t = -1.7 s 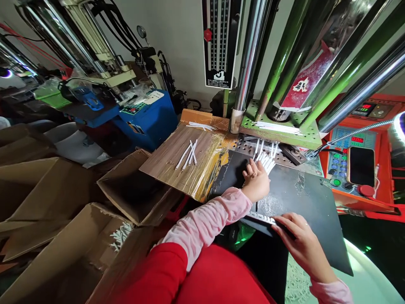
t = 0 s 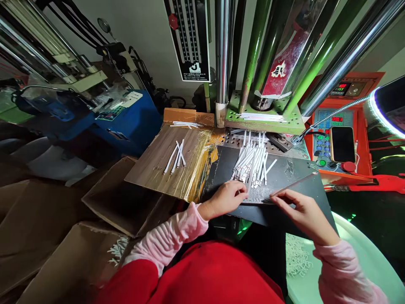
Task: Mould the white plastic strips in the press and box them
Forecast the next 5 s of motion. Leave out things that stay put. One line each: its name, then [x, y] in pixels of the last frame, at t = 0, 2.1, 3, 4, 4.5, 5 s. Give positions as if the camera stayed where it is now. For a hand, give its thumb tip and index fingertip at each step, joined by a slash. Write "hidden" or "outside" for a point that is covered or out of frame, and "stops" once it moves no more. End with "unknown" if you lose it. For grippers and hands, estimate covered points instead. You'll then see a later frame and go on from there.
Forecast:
slotted metal bar: [254, 201] [254, 201] [254, 201] [251, 192] [245, 184] [251, 187]
white plastic strip: [249, 179] [251, 182] [251, 182] [243, 172] [245, 173] [240, 187]
white plastic strip: [294, 184] [271, 185] [271, 185] [258, 176] [259, 178] [258, 188]
white plastic strip: hidden [238, 181] [245, 183] [234, 171] [235, 177] [228, 187]
white plastic strip: hidden [308, 179] [287, 183] [263, 176] [263, 179] [265, 186]
left hand: [247, 194]/[245, 198] [235, 198]/[236, 198] [238, 200]/[239, 201] [233, 194]/[233, 191] [226, 190]/[228, 187] [228, 190]/[228, 187]
right hand: [274, 198]/[273, 201] [299, 209]/[302, 210] [270, 203]/[271, 206] [279, 144]/[277, 141] unknown

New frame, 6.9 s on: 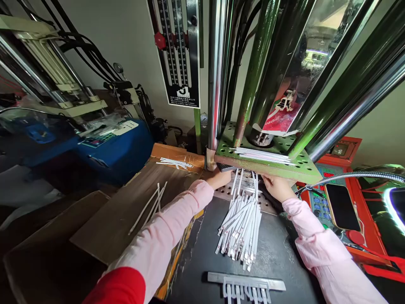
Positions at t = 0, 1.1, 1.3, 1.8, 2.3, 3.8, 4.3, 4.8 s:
slotted metal bar: [247, 281] [247, 281] [247, 281] [247, 281] [247, 281] outside outside outside
set of four white strips: [247, 299] [247, 299] [247, 299] [247, 299] [247, 299] [199, 254] [155, 205] [155, 212]
comb-shaped plastic runner: [247, 291] [247, 291] [247, 291] [247, 291] [247, 291] [226, 299] hidden hidden

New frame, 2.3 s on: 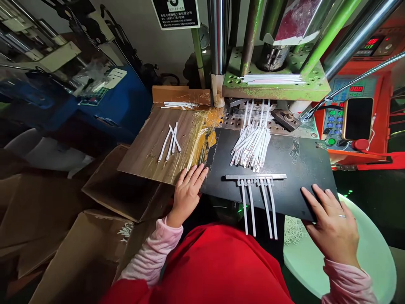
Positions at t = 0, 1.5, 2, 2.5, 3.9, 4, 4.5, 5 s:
slotted metal bar: [256, 177] [232, 192] [241, 192] stops
set of four white strips: [259, 210] [215, 152] [169, 139] stops
comb-shaped plastic runner: [255, 182] [236, 186] hidden hidden hidden hidden hidden hidden
white plastic strip: hidden hidden hidden [238, 144] [237, 167] [239, 167] [244, 167] [243, 168]
left hand: [194, 188]/[208, 169] [217, 144]/[227, 156] [169, 130]/[165, 133] [232, 151]/[229, 154] [235, 185]/[235, 188] stops
right hand: [307, 210]/[304, 188] [247, 194]/[248, 191] unknown

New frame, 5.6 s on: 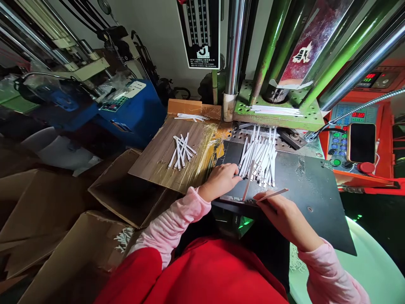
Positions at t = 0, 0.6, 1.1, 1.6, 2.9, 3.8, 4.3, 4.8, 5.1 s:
slotted metal bar: hidden hidden [267, 112] [267, 112] [272, 119] [257, 191] stops
slotted metal bar: [246, 201] [246, 201] [246, 201] [246, 201] [261, 193] [270, 147] [265, 126] [263, 114] [263, 115]
set of four white strips: [265, 133] [265, 133] [265, 133] [265, 133] [258, 136] [251, 219] stops
white plastic strip: [272, 195] [268, 183] [268, 183] [268, 183] [263, 190] hidden hidden hidden hidden
white plastic strip: hidden [240, 173] [245, 185] [243, 180] [232, 179] hidden hidden hidden hidden
white plastic strip: hidden [276, 176] [309, 187] [277, 187] [275, 198] hidden hidden hidden hidden
set of four white strips: hidden hidden hidden hidden hidden [264, 155] [262, 140] [260, 130] [259, 132]
left hand: [238, 177]/[237, 176] [230, 187]/[232, 188] [237, 197]/[237, 200] [236, 198]/[236, 200] [236, 191]/[237, 190] [245, 151]/[249, 147] unknown
right hand: [260, 203]/[256, 203] [279, 183]/[282, 186] [291, 206]/[292, 207] [268, 205]/[268, 210] [298, 109]/[293, 124] [283, 155]/[276, 154] unknown

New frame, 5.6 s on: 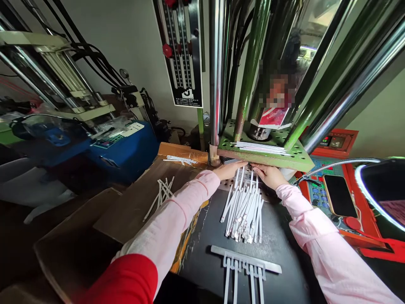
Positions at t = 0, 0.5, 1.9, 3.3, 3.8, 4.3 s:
slotted metal bar: [246, 258] [246, 258] [246, 258] [232, 285] outside outside
slotted metal bar: [248, 166] [247, 179] [247, 179] hidden hidden hidden
set of four white strips: [244, 287] [244, 287] [244, 287] [186, 199] [168, 199] [165, 202]
comb-shaped plastic runner: [244, 267] [244, 267] [244, 267] [234, 267] hidden hidden
set of four white strips: [246, 177] [249, 185] stops
left hand: [233, 170]/[249, 165] [185, 265]/[197, 234] [196, 278]/[204, 246] [188, 186]/[192, 201] [176, 190]/[171, 183] [226, 219]/[223, 222]
right hand: [254, 169]/[250, 166] outside/[315, 279] outside/[306, 296] [247, 284]/[244, 280] unknown

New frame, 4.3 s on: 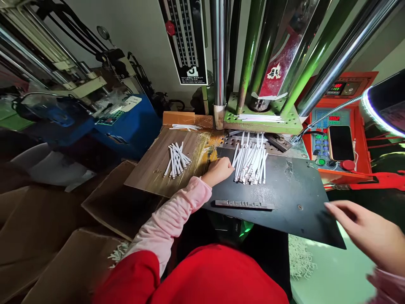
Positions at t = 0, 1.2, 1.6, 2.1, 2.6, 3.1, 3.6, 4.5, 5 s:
slotted metal bar: [244, 204] [244, 204] [244, 204] [244, 204] [244, 204] [244, 204] [244, 204] [248, 191] [249, 191]
white plastic strip: [236, 156] [242, 182] [240, 180] [241, 179] [241, 179] [241, 179] [241, 179] [242, 178] [240, 181]
white plastic strip: hidden hidden [264, 179] [255, 184] [252, 180] [252, 180] [252, 180] [252, 179] [249, 183]
white plastic strip: hidden hidden hidden hidden hidden [238, 173] [236, 180] [237, 179] [233, 183]
white plastic strip: hidden hidden hidden hidden [261, 168] [271, 171] [273, 178] [266, 182] [263, 185]
left hand: [232, 169]/[230, 171] [239, 200]/[238, 203] [239, 199]/[238, 201] [232, 184]/[236, 185] [245, 175]/[244, 176] [229, 183]/[230, 182] [232, 195]/[232, 198] [232, 195]/[231, 201] [233, 207]/[233, 194]

